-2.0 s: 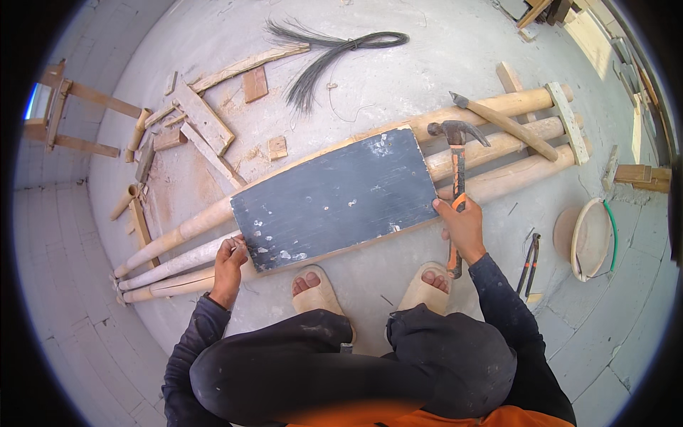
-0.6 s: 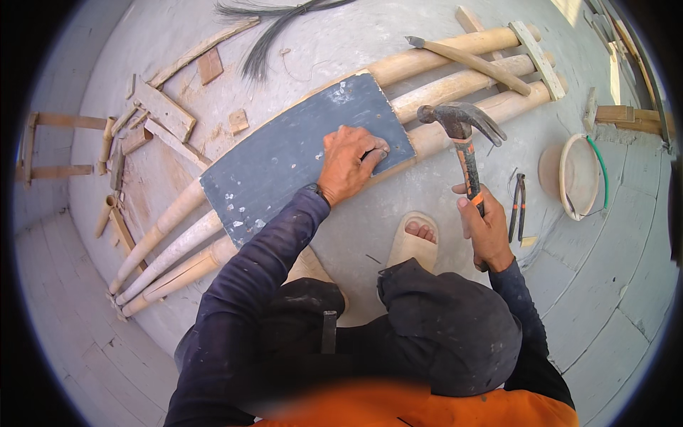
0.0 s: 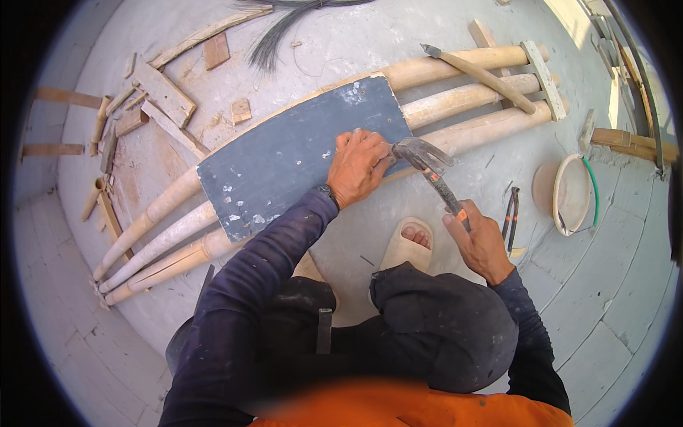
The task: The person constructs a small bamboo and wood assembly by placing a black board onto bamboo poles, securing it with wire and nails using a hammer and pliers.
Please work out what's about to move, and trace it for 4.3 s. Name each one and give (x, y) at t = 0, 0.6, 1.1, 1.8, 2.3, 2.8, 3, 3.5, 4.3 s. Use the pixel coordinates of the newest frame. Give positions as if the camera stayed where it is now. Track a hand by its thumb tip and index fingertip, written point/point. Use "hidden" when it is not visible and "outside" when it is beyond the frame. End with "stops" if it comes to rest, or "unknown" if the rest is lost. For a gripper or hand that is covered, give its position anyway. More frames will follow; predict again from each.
claw hammer with orange and black handle: (440, 186) (451, 182) (469, 243) (459, 239) stops
hatchet with wooden handle: (476, 74) (476, 74) (476, 74) (476, 74) (474, 68) (479, 141) (448, 181) (442, 181) (539, 188)
left hand: (388, 159)/(389, 155) (386, 160)/(392, 155) (387, 162)/(392, 157) (399, 158)/(403, 154) (402, 157)/(404, 154) (394, 160)/(398, 155) stops
right hand: (448, 219)/(456, 210) (457, 218)/(462, 220) (464, 266)/(472, 266) (420, 125)/(429, 131) (492, 91)/(501, 80) (466, 178)/(474, 164) (450, 220)/(461, 204) (452, 214)/(465, 195) (472, 209)/(487, 191)

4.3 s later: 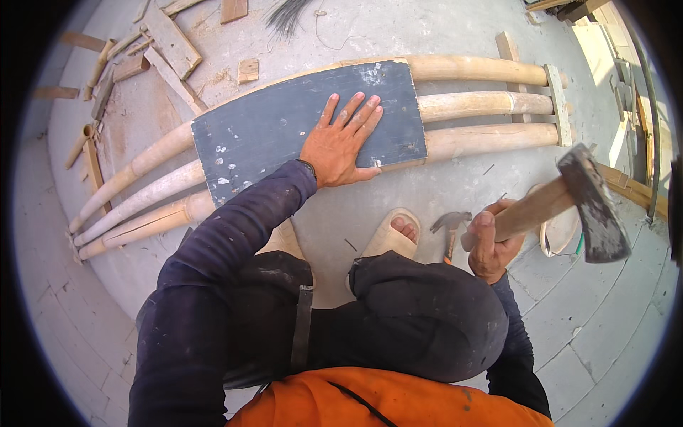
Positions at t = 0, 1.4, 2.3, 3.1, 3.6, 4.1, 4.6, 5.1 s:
hatchet with wooden handle: (539, 207) (589, 253) (425, 185) (500, 181) (500, 192) (497, 189) (503, 186) (503, 186)
right hand: (469, 213)/(487, 199) (505, 220)/(515, 209) (427, 223)/(438, 213) (490, 173)/(496, 182) (493, 159)/(501, 169) (492, 158)/(493, 165) (431, 152)/(426, 147) (354, 163)/(359, 136)

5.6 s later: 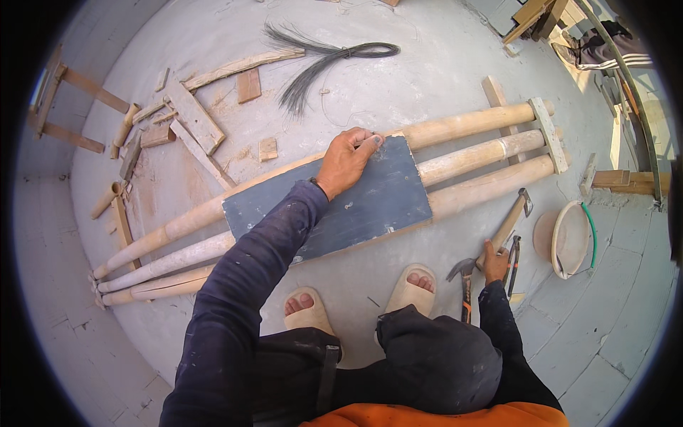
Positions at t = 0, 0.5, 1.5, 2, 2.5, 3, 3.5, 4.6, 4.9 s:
hatchet with wooden handle: (507, 226) (543, 234) (434, 160) (433, 156) (433, 151) (442, 138) (459, 135) (450, 215) (374, 193)
left hand: (377, 140)/(377, 147) (388, 135)/(388, 136) (398, 141)/(396, 138) (365, 144)/(345, 150) (366, 144)/(346, 153) (368, 145)/(346, 153) (367, 141)/(346, 151) (384, 297)/(385, 289) (366, 277)/(364, 263)
right hand: (487, 245)/(495, 250) (510, 254)/(513, 256) (441, 211)/(453, 204) (439, 203)/(452, 208) (440, 200)/(451, 205) (448, 197)/(459, 204) (452, 195)/(456, 199) (422, 262)/(434, 249) (387, 266)/(391, 247)

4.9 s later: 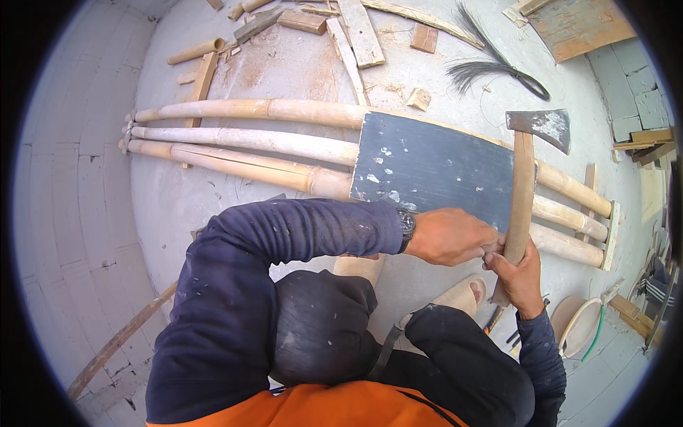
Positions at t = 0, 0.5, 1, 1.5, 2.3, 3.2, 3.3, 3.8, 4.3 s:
hatchet with wooden handle: (522, 192) (449, 124) (441, 127) (459, 120) (422, 143) (434, 136) (432, 140) (424, 135) (422, 127)
left hand: (480, 255)/(481, 242) (420, 173)/(421, 165) (380, 138)/(380, 130) (376, 116)/(379, 104) (382, 122)/(383, 117) (377, 120)/(375, 108) (377, 122)/(369, 104) (378, 128)/(367, 116) (379, 127)/(369, 116)
right hand: (492, 256)/(501, 243) (429, 184)/(436, 178) (418, 172)/(424, 167) (445, 177)/(453, 167) (435, 187)/(449, 173) (438, 178)/(454, 172) (438, 180)/(455, 174) (431, 176)/(451, 173) (425, 173)/(448, 176)

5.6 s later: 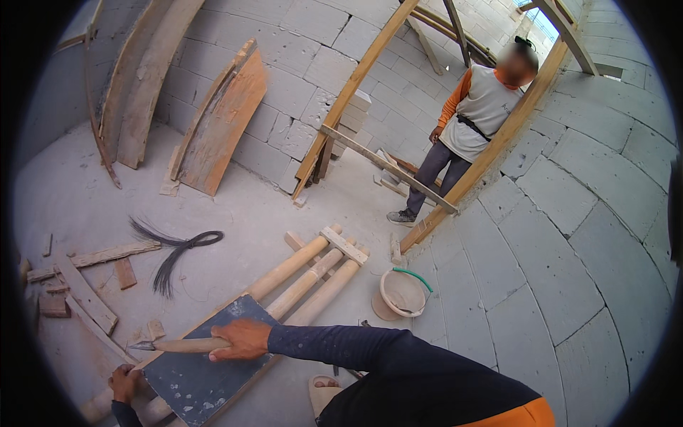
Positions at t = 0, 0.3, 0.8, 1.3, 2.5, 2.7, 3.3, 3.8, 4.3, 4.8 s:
hatchet with wooden handle: (184, 346) (300, 366) (307, 392) (315, 414) hidden hidden hidden hidden hidden hidden
left hand: (138, 375)/(134, 374) (143, 375)/(129, 372) (380, 330)/(376, 305) (251, 317)/(235, 302) (226, 358)/(215, 348) (223, 351)/(211, 339) (190, 361)/(167, 349) (157, 361)/(140, 355) stops
right hand: (217, 356)/(229, 341) (326, 365)/(327, 351) (337, 390)/(338, 387) (343, 411)/(348, 411) unknown

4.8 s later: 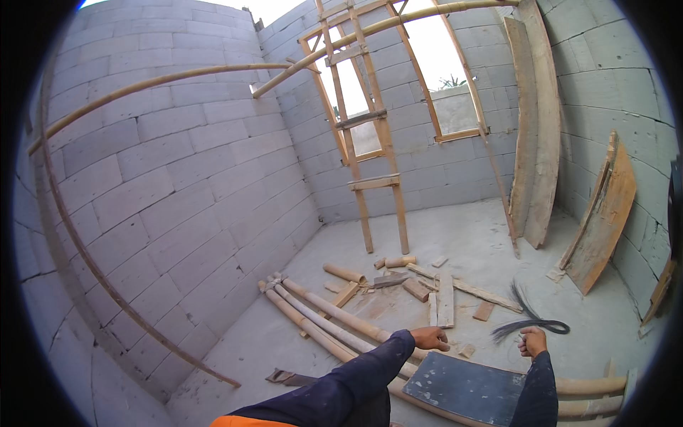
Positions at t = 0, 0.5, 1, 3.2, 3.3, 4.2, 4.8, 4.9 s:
small metal nails: hidden hidden hidden hidden hidden (500, 314) (499, 295) (494, 296)
left hand: (447, 349)/(443, 343) (448, 350)/(443, 344) (448, 351)/(444, 344) (444, 353)/(440, 348) (444, 354)/(440, 349) (498, 317)/(499, 316) (490, 292)/(495, 286) (484, 295)/(491, 293)
right hand: (526, 337)/(521, 334) (522, 336)/(520, 338) (522, 342)/(519, 341) (511, 342)/(510, 346) (511, 341)/(510, 344) (505, 308)/(506, 311) (503, 298)/(497, 306) (498, 301)/(492, 311)

